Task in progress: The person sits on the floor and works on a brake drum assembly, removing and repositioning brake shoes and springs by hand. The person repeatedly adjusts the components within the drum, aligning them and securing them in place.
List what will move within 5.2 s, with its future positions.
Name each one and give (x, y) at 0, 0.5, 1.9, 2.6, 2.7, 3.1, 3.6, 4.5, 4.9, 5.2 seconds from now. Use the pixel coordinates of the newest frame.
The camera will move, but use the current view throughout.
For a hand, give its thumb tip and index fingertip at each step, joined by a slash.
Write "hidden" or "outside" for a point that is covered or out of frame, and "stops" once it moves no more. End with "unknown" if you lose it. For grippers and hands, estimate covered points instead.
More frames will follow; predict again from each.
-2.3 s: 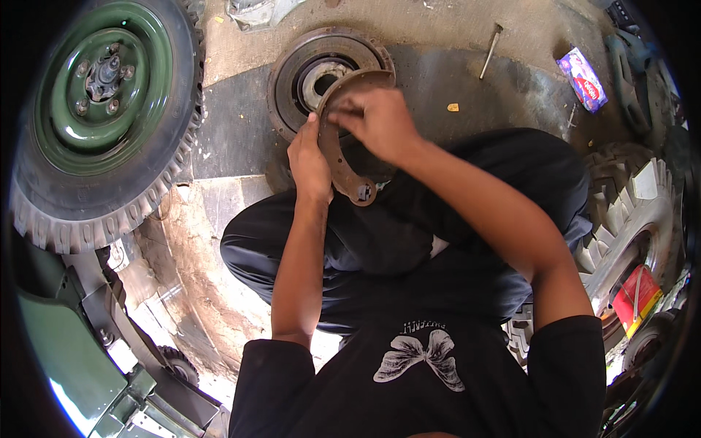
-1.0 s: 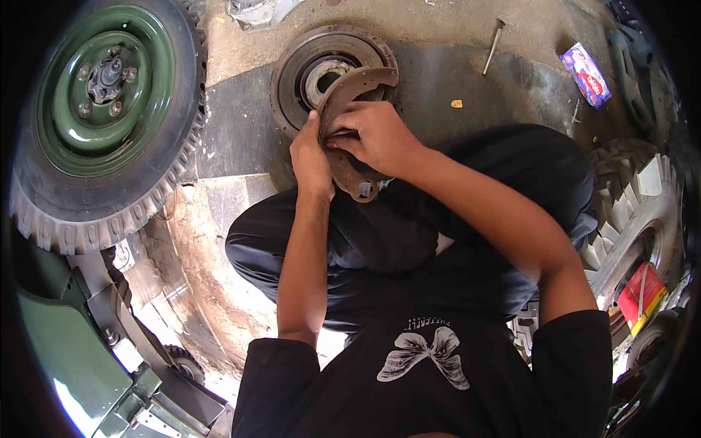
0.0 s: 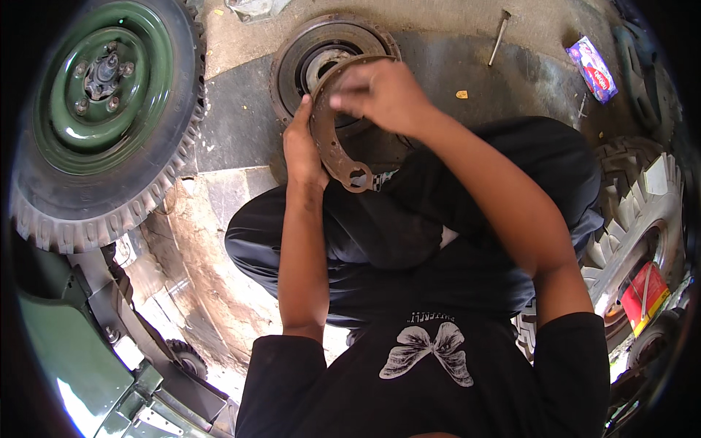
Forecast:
rusty curved brake shoe: (322, 106) (320, 103) (322, 89) (320, 88) (320, 89) (319, 91) (320, 90) (317, 90) (317, 99) (315, 104)
small piece of sandpaper: (346, 88) (345, 95) (339, 100) (340, 105) (341, 108) (340, 111) (340, 111) (343, 104) (349, 87) (348, 88)
left hand: (304, 99)/(328, 97) (302, 98)/(317, 87) (320, 104)/(319, 104) (322, 101)/(321, 94) (323, 101)/(322, 94) (319, 102)/(321, 98) (319, 101)/(321, 99) (318, 98)/(324, 94) (296, 96)/(310, 88) (287, 102)/(314, 99)
right hand: (334, 102)/(341, 92) (327, 110)/(333, 102) (333, 88)/(337, 75) (332, 85)/(337, 84) (332, 86)/(337, 86) (325, 101)/(331, 90) (334, 93)/(326, 95) (330, 97)/(327, 94) (332, 98)/(328, 89) (333, 100)/(332, 86)

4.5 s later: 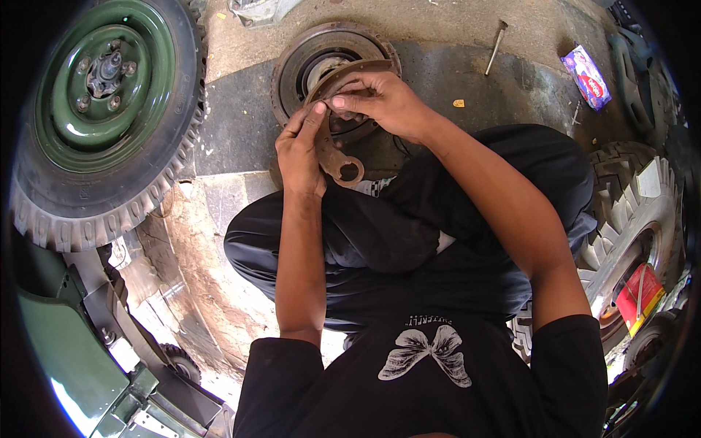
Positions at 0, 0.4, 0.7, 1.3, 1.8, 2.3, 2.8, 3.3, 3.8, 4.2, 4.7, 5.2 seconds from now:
rusty curved brake shoe: (319, 96) (318, 105) (316, 110) (321, 112) (325, 104) stops
small piece of sandpaper: (344, 111) (350, 94) (349, 95) (345, 110) (338, 123) hidden hidden hidden hidden hidden hidden hidden
left hand: (320, 104)/(326, 101) (299, 102)/(312, 94) (289, 108)/(315, 105) (296, 106)/(312, 94) (302, 110)/(312, 96) stops
right hand: (332, 103)/(329, 100) (333, 104)/(330, 96) (334, 106)/(333, 93) (337, 115)/(336, 104) (344, 126)/(340, 112) (349, 127)/(336, 120) (346, 139)/(336, 133) (345, 135)/(336, 132) (346, 137)/(336, 133) (348, 118)/(339, 115) (350, 123)/(338, 118) (346, 129)/(334, 123)

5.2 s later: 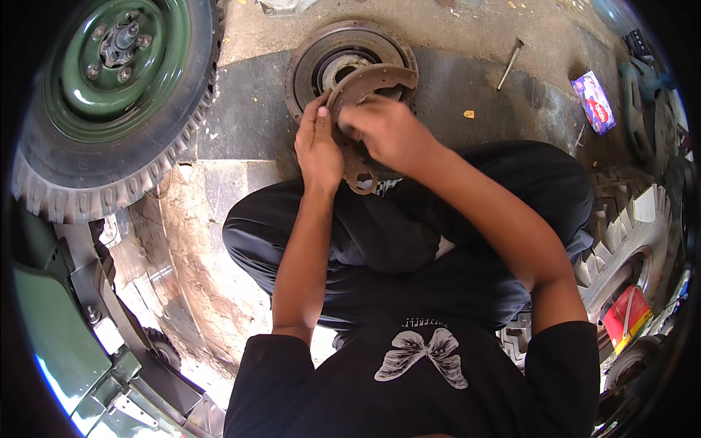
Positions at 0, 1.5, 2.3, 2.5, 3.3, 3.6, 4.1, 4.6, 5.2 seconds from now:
small piece of sandpaper: hidden hidden hidden hidden hidden hidden hidden (402, 58) (360, 86)
left hand: (319, 106)/(327, 93) (317, 106)/(325, 94) (314, 106)/(325, 96) (311, 107)/(322, 97) (316, 108)/(324, 95) (318, 107)/(328, 95) (318, 108)/(325, 96) (327, 99)/(337, 88) (341, 101)/(344, 94)
right hand: (359, 125)/(349, 118) (362, 121)/(352, 118) (361, 122)/(359, 120) (355, 146)/(352, 143) (346, 149)/(341, 144) (356, 132)/(352, 129) (350, 143)/(340, 139) (380, 66)/(393, 57) (352, 93)/(348, 91)

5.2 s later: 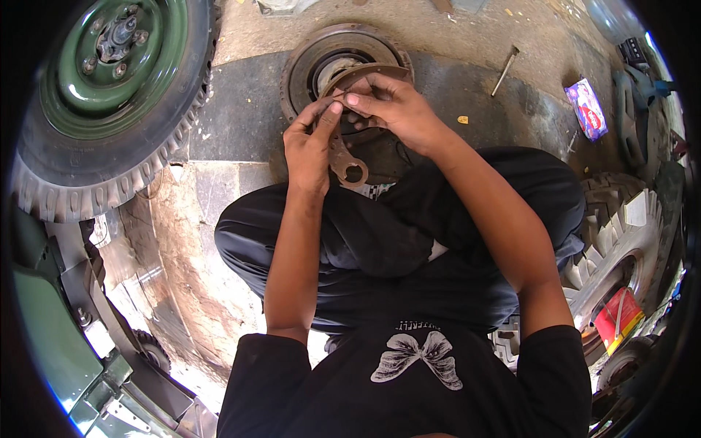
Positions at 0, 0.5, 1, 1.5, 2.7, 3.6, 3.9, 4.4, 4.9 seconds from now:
rusty curved brake shoe: (337, 92) (333, 90) (332, 92) (334, 92) (337, 92) (337, 93) (328, 101) (328, 114) (344, 124)
small piece of sandpaper: (357, 90) (354, 101) (349, 101) (355, 103) (364, 103) (358, 99) (362, 94) (371, 92) (368, 104)
left hand: (338, 104)/(341, 97) (338, 103)/(338, 100) (357, 113)/(345, 107) (352, 111)/(342, 100) (352, 113)/(343, 97) (331, 100)/(325, 88) (325, 121)/(324, 99) (319, 131)/(317, 99) (323, 123)/(335, 103)
right hand: (349, 97)/(345, 95) (355, 84)/(352, 82) (353, 89)/(353, 84) (353, 91)/(355, 87) (367, 104)/(363, 95) (358, 95)/(354, 96) (358, 95)/(355, 90) (364, 104)/(364, 87) (376, 112)/(362, 100)

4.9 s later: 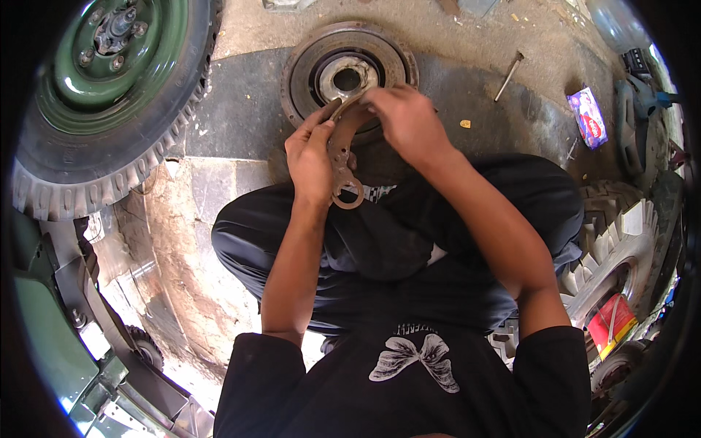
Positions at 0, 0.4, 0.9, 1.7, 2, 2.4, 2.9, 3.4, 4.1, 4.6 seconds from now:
rusty curved brake shoe: (345, 126) (333, 121) (341, 107) (336, 107) (339, 106) (338, 104) (335, 105) (334, 104) (322, 106) (322, 106)
small piece of sandpaper: (370, 106) (340, 144) (372, 96) (365, 89) (367, 89) hidden hidden hidden (331, 151) (332, 142)
left hand: (324, 124)/(336, 104) (313, 123)/(324, 104) (321, 110)/(323, 94) (318, 100)/(328, 95) (321, 96)/(334, 96) (317, 95)/(322, 86) (316, 95)/(325, 92) (316, 100)/(318, 89) (304, 105)/(312, 97) (303, 105)/(312, 97)
right hand: (378, 115)/(364, 102) (354, 132)/(348, 122) (364, 102)/(364, 87) (368, 99)/(359, 95) (376, 93)/(365, 88) (363, 117)/(353, 116) (359, 120)/(351, 120) (352, 136)/(344, 133) (342, 150)/(337, 140) (343, 151)/(334, 141)

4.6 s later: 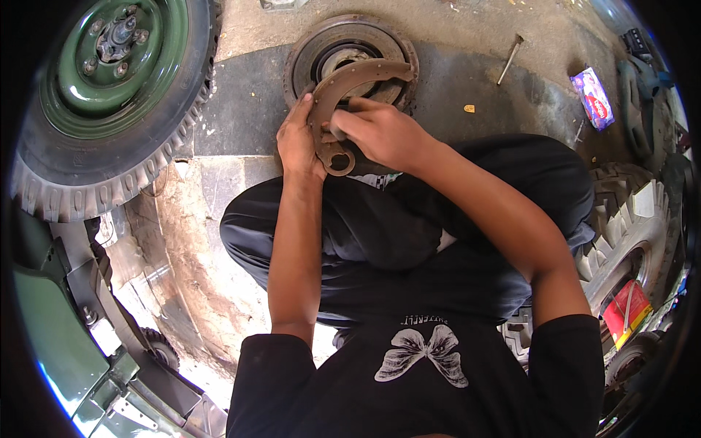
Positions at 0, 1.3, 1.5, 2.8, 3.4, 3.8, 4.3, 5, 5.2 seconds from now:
rusty curved brake shoe: (325, 97) (334, 96) (337, 92) (335, 83) stops
small piece of sandpaper: (336, 130) (363, 78) (354, 84) (360, 86) (351, 89) (351, 88) (356, 87) (355, 91) (353, 92)
left hand: (307, 97)/(316, 89) (320, 87)/(324, 77) (328, 90)/(334, 81) (343, 94)/(340, 88) (346, 98)/(343, 88) (342, 97)/(341, 87) (350, 100)/(342, 87) stops
right hand: (347, 138)/(338, 129) (358, 86)/(359, 66) (356, 83)/(354, 69) (358, 75)/(358, 71) (351, 87)/(345, 85) (349, 87)/(351, 73) (356, 81)/(348, 75) (357, 83)/(352, 78) (354, 87)/(350, 80)

